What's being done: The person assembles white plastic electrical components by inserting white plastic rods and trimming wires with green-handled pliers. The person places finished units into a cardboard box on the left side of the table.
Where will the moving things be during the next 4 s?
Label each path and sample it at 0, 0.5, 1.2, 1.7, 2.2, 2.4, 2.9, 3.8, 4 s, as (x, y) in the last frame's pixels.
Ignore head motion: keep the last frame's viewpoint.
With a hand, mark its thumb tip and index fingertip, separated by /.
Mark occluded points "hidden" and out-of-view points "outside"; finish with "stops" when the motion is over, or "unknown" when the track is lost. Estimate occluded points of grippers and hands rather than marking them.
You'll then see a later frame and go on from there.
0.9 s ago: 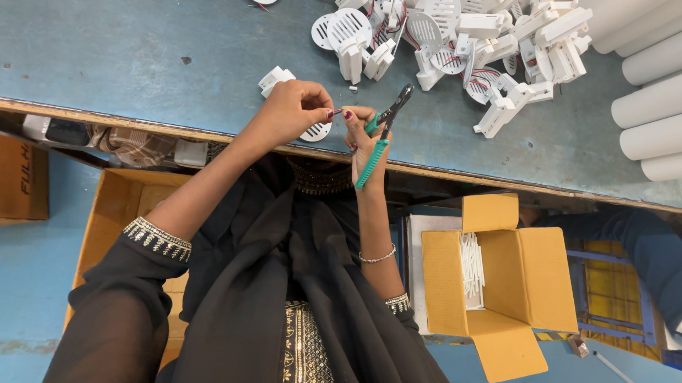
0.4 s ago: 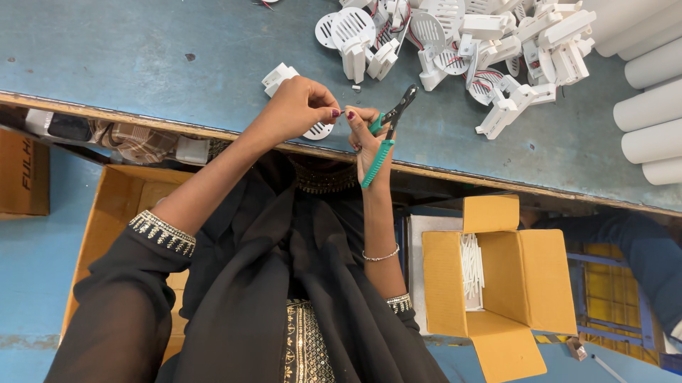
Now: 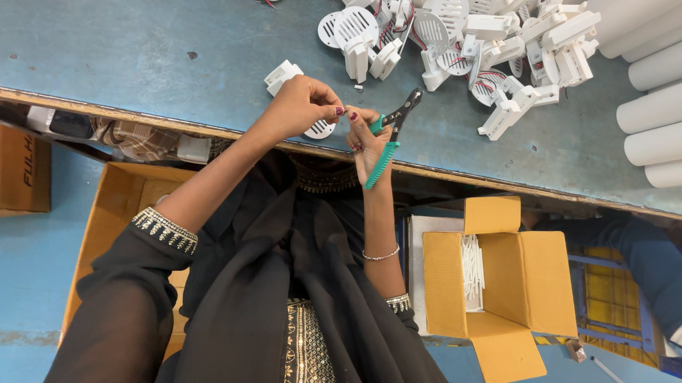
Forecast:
green-handled pliers: (392, 132) (384, 142) (366, 140) (361, 147) (355, 155) stops
right hand: (354, 113)/(348, 112) (356, 139)/(359, 121) (344, 135)/(354, 105) (337, 166)/(344, 124) (334, 188)/(340, 130) (335, 191)/(342, 129) (338, 195)/(340, 130) (372, 150)/(342, 129) (362, 167)/(342, 130)

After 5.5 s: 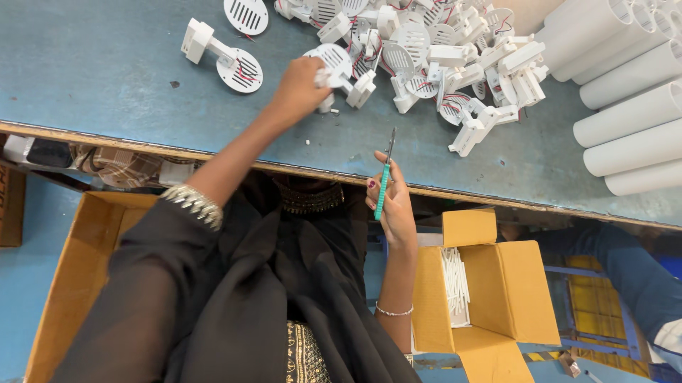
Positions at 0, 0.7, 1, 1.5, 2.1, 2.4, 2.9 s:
green-handled pliers: (386, 172) (357, 169) (353, 175) (351, 169) (333, 122) (331, 123) (338, 146)
white slotted disc component with adapter block: (328, 72) (263, 108) (264, 108) (299, 131) (298, 140) stops
left hand: (332, 91)/(324, 73) (288, 145)/(302, 133) (295, 141)/(293, 139) (302, 113)/(304, 111) (303, 118)/(304, 116) (303, 117)/(305, 116) (301, 112)/(306, 115)
right hand: (370, 181)/(377, 153) (341, 178)/(345, 156) (338, 182)/(341, 161) (336, 178)/(338, 157) (318, 118)/(318, 117) (315, 116)/(315, 117) (323, 167)/(318, 126)

